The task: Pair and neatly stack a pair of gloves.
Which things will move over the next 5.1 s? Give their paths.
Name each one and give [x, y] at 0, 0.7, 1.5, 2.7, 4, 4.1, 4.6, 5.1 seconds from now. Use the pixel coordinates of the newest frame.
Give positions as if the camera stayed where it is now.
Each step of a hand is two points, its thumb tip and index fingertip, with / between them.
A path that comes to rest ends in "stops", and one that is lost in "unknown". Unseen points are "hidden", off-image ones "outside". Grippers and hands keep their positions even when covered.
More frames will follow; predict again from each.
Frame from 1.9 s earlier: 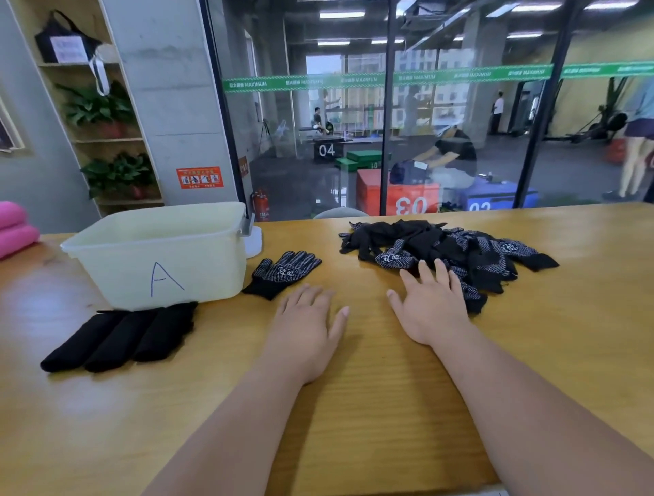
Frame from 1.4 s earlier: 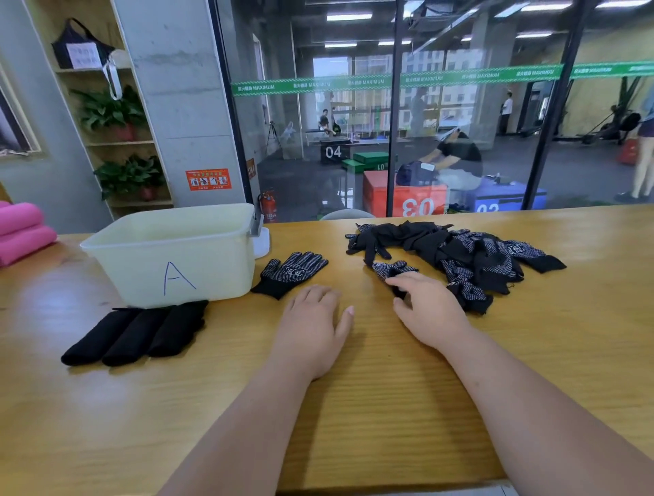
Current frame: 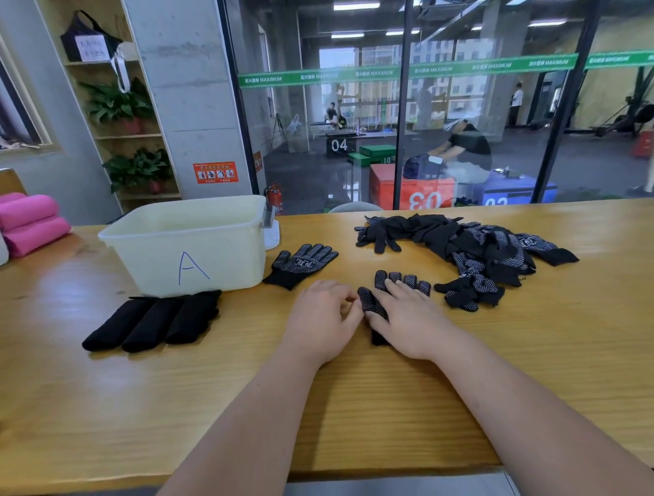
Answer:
black dotted work glove: [390, 303] [389, 313] [390, 308] [384, 313] [393, 308] [397, 317] [394, 335] [393, 348]
black dotted work glove: [470, 291] [470, 291] [440, 289] [435, 260] [326, 317] [327, 322] [326, 333] [316, 328]
left hand: [358, 300]/[356, 306] [360, 305]/[360, 296] [373, 317]/[374, 314] [361, 298]/[358, 300] [328, 331]/[336, 328] [331, 327]/[334, 325] [332, 307]/[333, 290] [346, 320]/[330, 291]
right hand: [366, 309]/[373, 284] [388, 281]/[389, 268] [441, 300]/[438, 297] [430, 222]/[423, 216] [397, 313]/[386, 307] [399, 315]/[392, 311] [389, 300]/[384, 282] [360, 311]/[374, 285]

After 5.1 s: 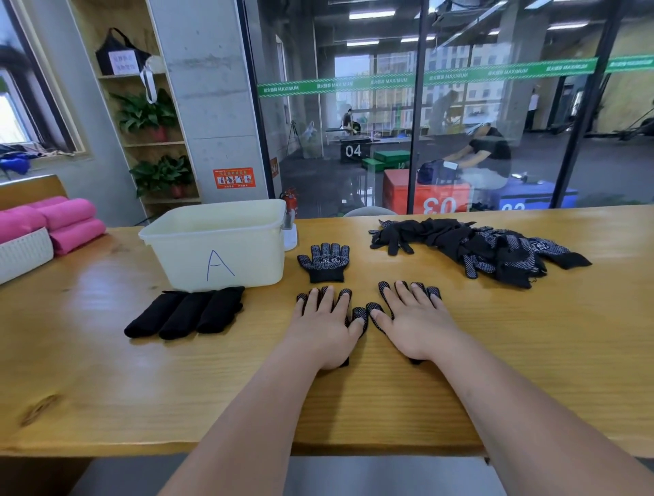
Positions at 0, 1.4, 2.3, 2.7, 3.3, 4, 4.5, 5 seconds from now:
black dotted work glove: [332, 322] [317, 340] [319, 337] [392, 364] [378, 343] [414, 310] [396, 252] [375, 323]
left hand: [360, 315]/[345, 288] [324, 349]/[325, 338] [323, 332]/[320, 341] [389, 322]/[389, 330] [350, 333]/[338, 309] [369, 362]/[369, 331] [367, 362]/[358, 335] [372, 365]/[353, 327]
right hand: [374, 307]/[387, 284] [407, 353]/[390, 334] [404, 347]/[395, 329] [408, 340]/[395, 342] [415, 332]/[410, 324] [416, 245]/[405, 227] [402, 230]/[392, 216] [391, 332]/[384, 323]

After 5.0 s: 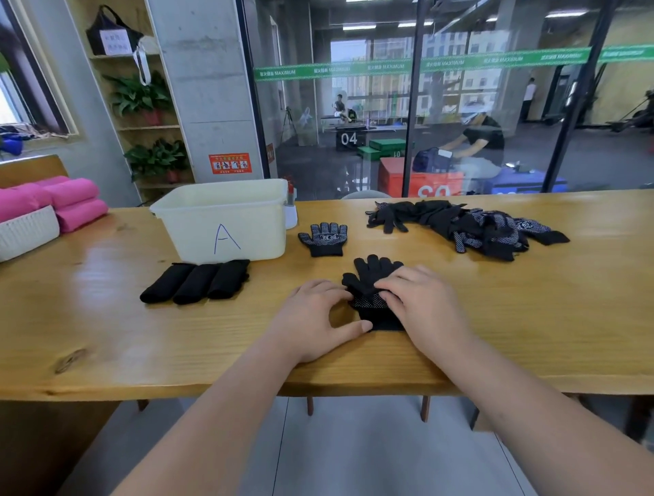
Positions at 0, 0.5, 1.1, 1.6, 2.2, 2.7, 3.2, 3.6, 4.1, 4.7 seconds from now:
black dotted work glove: [380, 313] [379, 302] [378, 301] [377, 300] [381, 301] [381, 301] [381, 301] [381, 301] [402, 304] [402, 297]
black dotted work glove: [373, 283] [378, 292] [377, 291] [377, 289] [379, 294] [379, 294] [379, 294] [379, 294] [403, 298] [403, 291]
left hand: [370, 321]/[352, 292] [373, 326]/[345, 268] [373, 325]/[344, 268] [368, 306]/[354, 291] [369, 314]/[353, 286] [357, 298]/[344, 281] [362, 297]/[361, 279] [388, 303]/[380, 283] [383, 301]/[367, 276] [390, 313]/[385, 295]
right hand: [386, 295]/[380, 288] [380, 314]/[375, 305] [378, 318]/[374, 312] [376, 306]/[373, 305] [356, 270]/[368, 257] [344, 275]/[359, 254] [373, 293]/[387, 272] [399, 297]/[398, 280] [409, 289]/[404, 281] [409, 302]/[407, 297]

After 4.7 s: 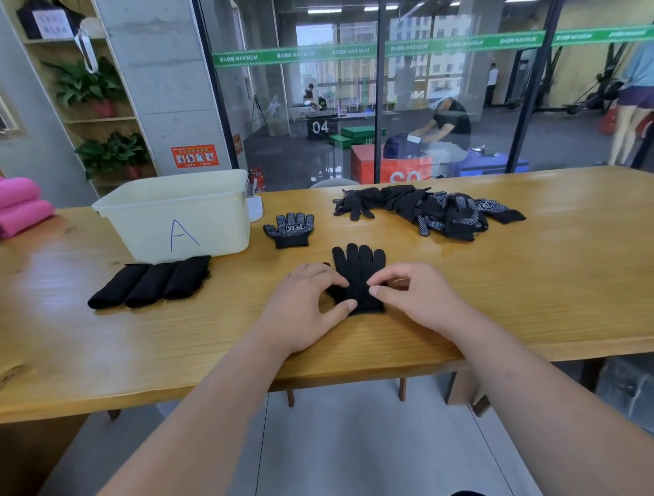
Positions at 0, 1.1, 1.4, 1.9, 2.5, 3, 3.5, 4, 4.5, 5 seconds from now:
left hand: [353, 300]/[348, 282] [347, 301]/[343, 299] [349, 301]/[343, 299] [343, 297]/[345, 286] [342, 294]/[343, 284] [345, 295]/[344, 284] [339, 285]/[338, 265] [326, 288]/[342, 283] [342, 296]/[345, 274] [332, 278]/[333, 259]
right hand: [372, 288]/[369, 283] [365, 302]/[365, 289] [366, 298]/[365, 289] [365, 294]/[366, 288] [370, 290]/[375, 278] [369, 291]/[368, 282] [378, 283]/[371, 269] [386, 287]/[372, 283] [377, 299]/[365, 276] [385, 277]/[379, 265]

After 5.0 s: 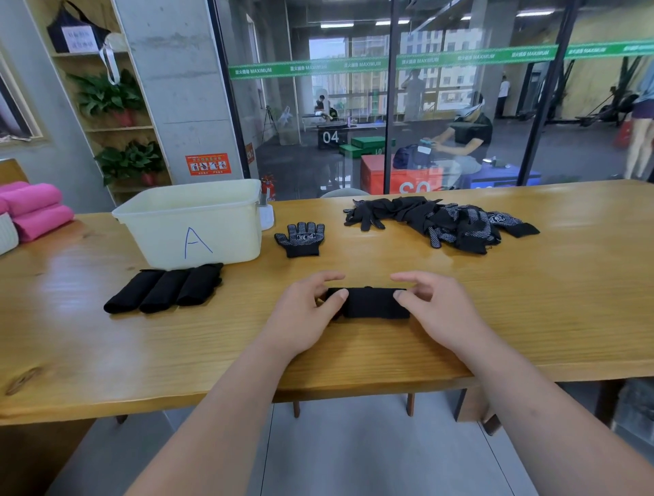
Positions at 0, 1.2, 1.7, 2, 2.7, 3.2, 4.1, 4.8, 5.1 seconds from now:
black dotted work glove: [368, 303] [365, 295] [321, 302] [280, 299] [236, 282] [234, 280] [228, 282] stops
black dotted work glove: [368, 303] [365, 295] [321, 302] [280, 299] [236, 282] [234, 280] [228, 282] stops
left hand: [343, 289]/[344, 270] [359, 306]/[354, 271] [278, 298]/[275, 274] [208, 289]/[198, 269] [204, 288]/[195, 271] [214, 289]/[207, 273] [409, 270]/[399, 250] [416, 258]/[403, 240] [414, 257]/[403, 240]
right hand: [396, 290]/[390, 277] [384, 300]/[370, 279] [340, 305]/[321, 293] [276, 304]/[267, 277] [223, 287]/[228, 261] [225, 278]/[234, 256] [439, 273]/[445, 253] [439, 249]/[451, 236] [449, 248]/[452, 246]

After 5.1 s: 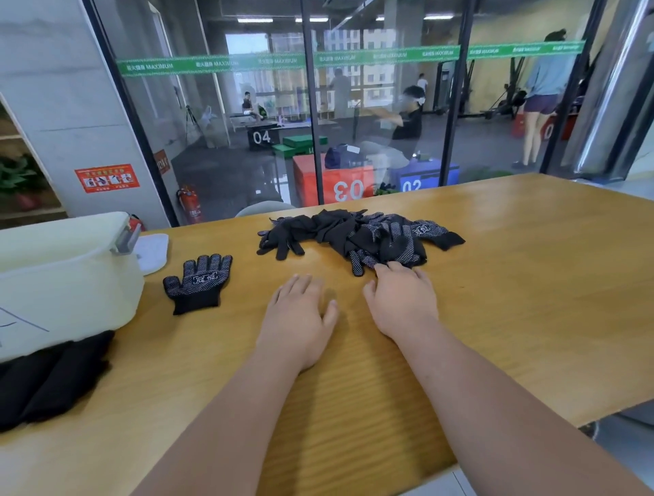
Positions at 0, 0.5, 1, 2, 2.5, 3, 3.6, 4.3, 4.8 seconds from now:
black dotted work glove: [396, 248] [372, 266] [299, 317] [247, 244] [264, 337] [273, 331] [281, 326] [257, 335] [257, 335]
black dotted work glove: hidden hidden [388, 260] [388, 260] [388, 260] [388, 260] [370, 267] [358, 258] [240, 335]
left hand: [333, 298]/[320, 274] [319, 311]/[313, 302] [250, 354]/[251, 325] [218, 339]/[214, 315] [232, 344]/[231, 325] [268, 332]/[269, 304] [296, 327]/[292, 308] [265, 339]/[267, 314] [198, 327]/[206, 295]
right hand: [373, 278]/[378, 272] [352, 305]/[356, 312] [308, 338]/[295, 340] [287, 202]/[258, 186] [276, 326]/[280, 304] [292, 313]/[292, 291] [355, 299]/[357, 296] [362, 276]/[351, 264] [263, 330]/[238, 328]

